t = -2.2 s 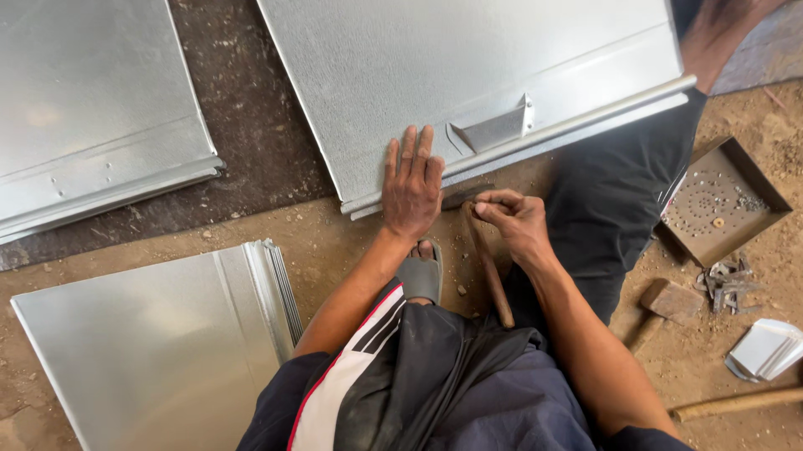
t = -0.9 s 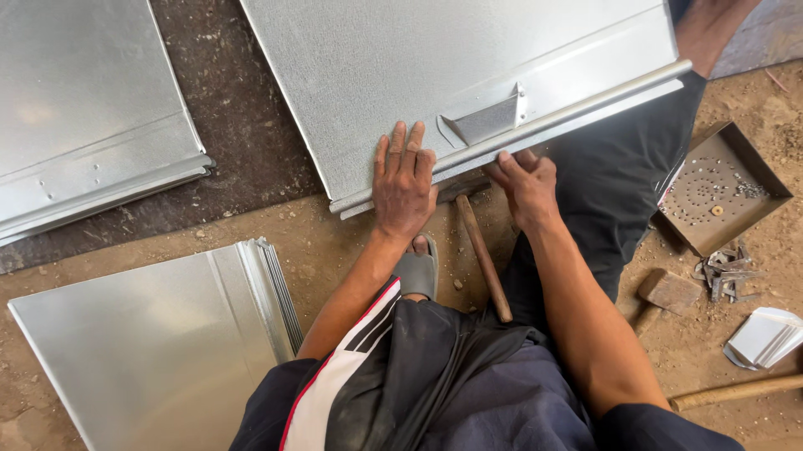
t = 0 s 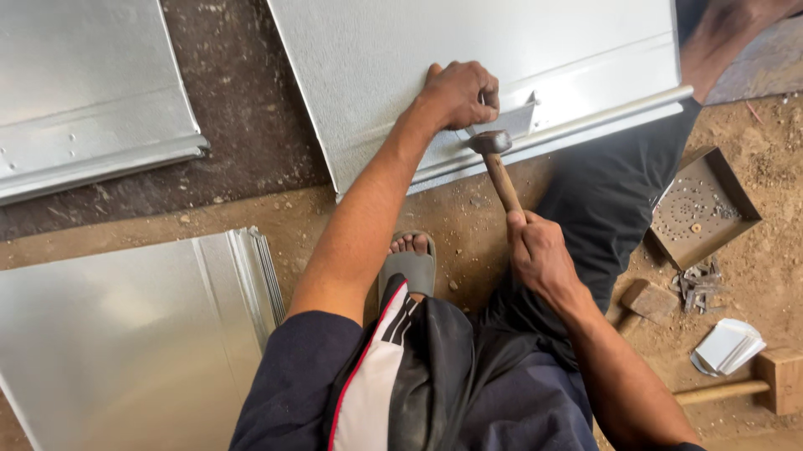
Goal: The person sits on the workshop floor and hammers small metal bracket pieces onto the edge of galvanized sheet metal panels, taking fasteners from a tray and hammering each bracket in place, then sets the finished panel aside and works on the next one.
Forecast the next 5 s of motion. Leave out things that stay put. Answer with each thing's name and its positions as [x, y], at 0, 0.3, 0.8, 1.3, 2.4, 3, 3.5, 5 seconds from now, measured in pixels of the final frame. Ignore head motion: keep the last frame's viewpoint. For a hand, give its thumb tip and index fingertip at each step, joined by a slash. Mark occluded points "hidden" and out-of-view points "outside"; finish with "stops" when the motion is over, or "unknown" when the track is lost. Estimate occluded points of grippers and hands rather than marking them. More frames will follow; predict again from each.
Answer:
galvanized sheet metal panel: [477, 75] [473, 66] [475, 65] [479, 83] [477, 54] [476, 54] [477, 62] [437, 44]
steel hammer with wooden handle: [504, 188] [511, 189] [502, 185] [526, 202] [492, 181] [502, 181] [498, 182] [522, 237]
left hand: [491, 122]/[491, 115] [490, 121]/[492, 115] [487, 122]/[488, 113] [491, 117]/[486, 104] [488, 122]/[482, 102] [484, 121]/[480, 101] [486, 124]/[482, 103] [482, 126]/[475, 121]
right hand: [514, 217]/[520, 244] [514, 224]/[514, 246] [509, 215]/[519, 244] [521, 226]/[518, 243] [502, 217]/[504, 245] [513, 218]/[512, 245] [512, 215]/[516, 245] [646, 234]/[652, 238]

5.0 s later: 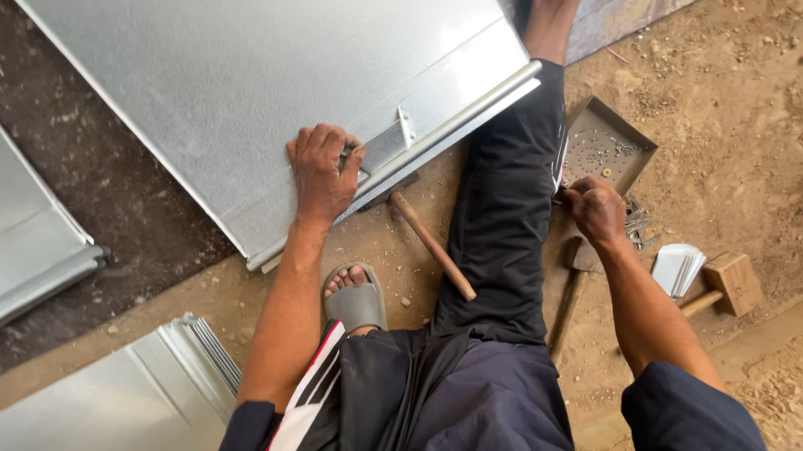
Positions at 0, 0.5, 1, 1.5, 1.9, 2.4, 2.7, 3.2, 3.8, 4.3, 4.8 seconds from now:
galvanized sheet metal panel: [289, 88] [296, 102] [289, 93] [312, 105] [332, 88] [337, 98] [339, 99] [332, 102] [337, 98] [339, 96] [351, 107]
steel hammer with wooden handle: [427, 238] [427, 238] [427, 238] [427, 238] [427, 238] [427, 238] [427, 238] [432, 245] [384, 203] [380, 197] [382, 206]
square metal tray of rivets: [605, 153] [617, 161] [607, 172] [600, 176] stops
left hand: [364, 149]/[355, 146] [363, 148]/[354, 148] [364, 149]/[355, 150] [355, 160]/[341, 146] [337, 201]/[336, 188] [322, 209]/[326, 196] [308, 211]/[315, 184] [345, 207]/[348, 192] [348, 200]/[353, 190] [347, 195]/[353, 187] [351, 205]/[353, 191]
right hand: [564, 192]/[570, 194] [585, 177]/[585, 186] [600, 156]/[607, 160] [607, 161]/[610, 154] [457, 184]/[452, 187] [378, 190]/[379, 184] [378, 181]/[378, 167] [455, 282]/[469, 279] [417, 223]/[427, 239] [414, 230]/[431, 247] [412, 220]/[435, 241]

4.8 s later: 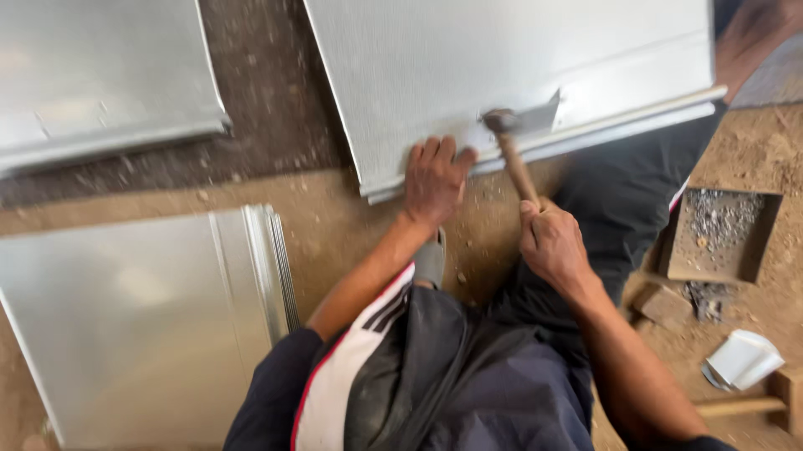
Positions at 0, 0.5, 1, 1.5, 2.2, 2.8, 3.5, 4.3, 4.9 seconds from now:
galvanized sheet metal panel: [508, 73] [509, 69] [503, 45] [509, 61] [509, 68] [504, 53] [485, 34] outside [73, 59]
steel hammer with wooden handle: [519, 173] [584, 204] [511, 163] [532, 174] [511, 167] [510, 160] [496, 245] [489, 218] [503, 230]
left hand: [461, 168]/[472, 155] [462, 165]/[473, 155] [461, 157]/[470, 151] [463, 154]/[469, 149] [456, 164]/[468, 155] [456, 161]/[466, 155] [538, 157]/[558, 104] outside outside/[41, 146]
right hand: [526, 201]/[536, 231] [577, 218]/[553, 220] [515, 202]/[522, 226] [537, 200]/[526, 239] [516, 190]/[526, 217] [518, 192]/[528, 216] [483, 240]/[494, 255] [475, 227]/[490, 240] [481, 236]/[499, 250]

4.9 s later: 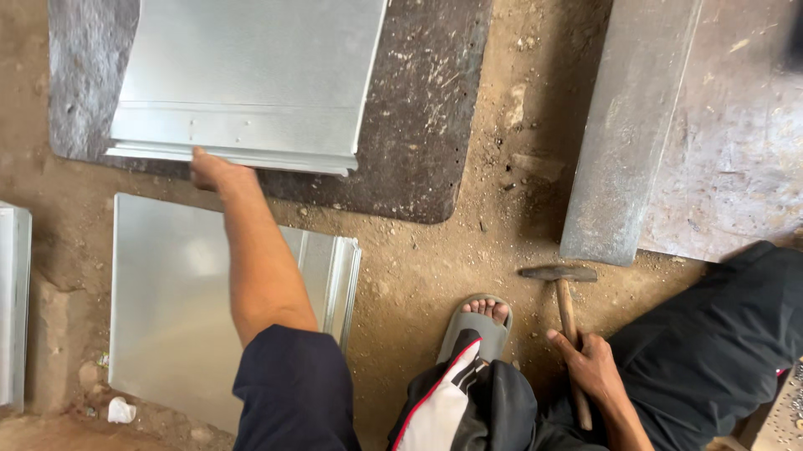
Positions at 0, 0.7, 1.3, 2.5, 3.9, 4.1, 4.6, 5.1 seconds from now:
galvanized sheet metal panel: [245, 75] [334, 48] stops
galvanized sheet metal panel: hidden hidden outside outside [690, 213] [696, 181] [609, 65] [617, 107]
steel hammer with wooden handle: [568, 323] [600, 340] stops
left hand: [174, 138]/[199, 140] [481, 111]/[473, 96] [664, 173]/[666, 162] [669, 177]/[671, 162] [474, 126]/[479, 135] [504, 51]/[498, 38] [453, 178]/[434, 165] [459, 174]/[458, 164]
right hand: [552, 332]/[567, 351] [704, 269]/[717, 267] outside outside outside outside [556, 301]/[549, 299] [720, 273]/[697, 269]

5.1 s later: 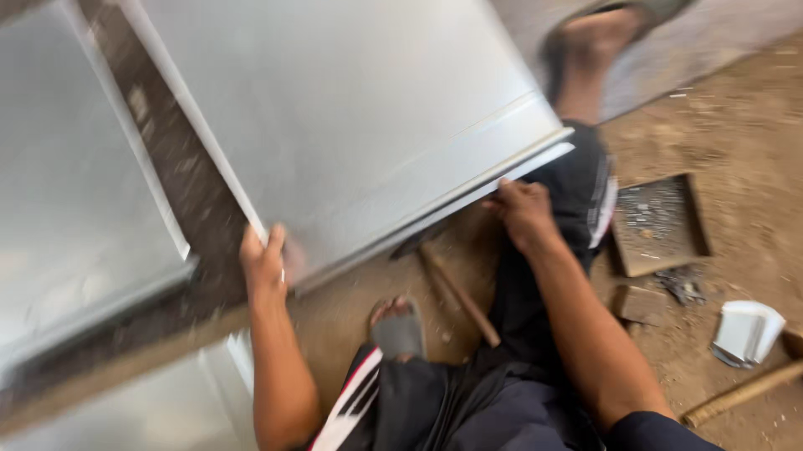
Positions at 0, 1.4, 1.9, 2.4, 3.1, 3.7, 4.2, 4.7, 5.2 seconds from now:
galvanized sheet metal panel: [351, 113] [376, 145] stops
small metal bracket: hidden hidden [757, 328] [595, 195] [402, 206] [404, 200] stops
left hand: [280, 230]/[276, 222] [263, 235]/[253, 231] [528, 311]/[547, 288] [437, 218]/[436, 202] [396, 209]/[393, 194] [347, 237]/[312, 211] [369, 226]/[304, 196] [381, 224]/[303, 189] [380, 224]/[303, 189]
right hand: [503, 177]/[492, 183] [713, 285]/[707, 285] [740, 344]/[769, 345] [605, 212]/[607, 205] [413, 191]/[406, 194] [452, 183]/[485, 172] [445, 188]/[482, 172] [442, 194]/[481, 178] [437, 192]/[475, 176]

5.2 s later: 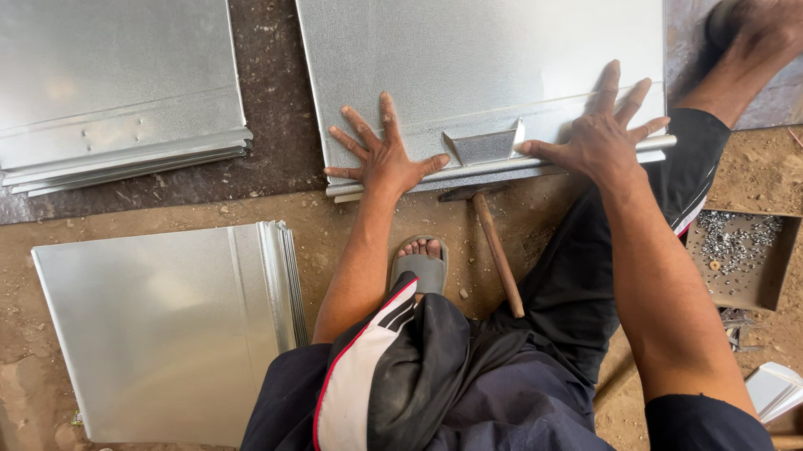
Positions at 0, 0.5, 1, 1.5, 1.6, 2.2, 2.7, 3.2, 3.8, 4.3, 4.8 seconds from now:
galvanized sheet metal panel: [487, 83] [487, 83] [487, 83] [487, 83] [487, 83] [474, 83] [488, 93] [473, 99] [479, 90] [474, 89] [475, 78]
steel hammer with wooden handle: [497, 248] [497, 248] [497, 248] [497, 248] [497, 248] [497, 248] [497, 248] [497, 248] [496, 255] [547, 205] [537, 189]
small metal bracket: [484, 145] [484, 145] [507, 143] [510, 139] [511, 141] [502, 144] [507, 135] [496, 147] [502, 144] stops
left hand: [447, 162]/[383, 97] [440, 156]/[425, 121] [502, 180]/[498, 131] [506, 194]/[501, 130] [495, 179]/[503, 128] [470, 157]/[499, 125] [476, 172]/[501, 114] [463, 167]/[491, 132] [509, 181]/[495, 131] [497, 144]/[497, 132] [494, 139]/[496, 133]
right hand: [522, 148]/[567, 146] [706, 158]/[710, 143] [691, 247]/[692, 245] [768, 260]/[748, 261] [743, 239]/[727, 248] [508, 194]/[510, 189] [521, 171]/[521, 176] [535, 178]/[532, 188] [495, 239]/[496, 256] [546, 236]/[537, 268] [536, 226]/[531, 250]

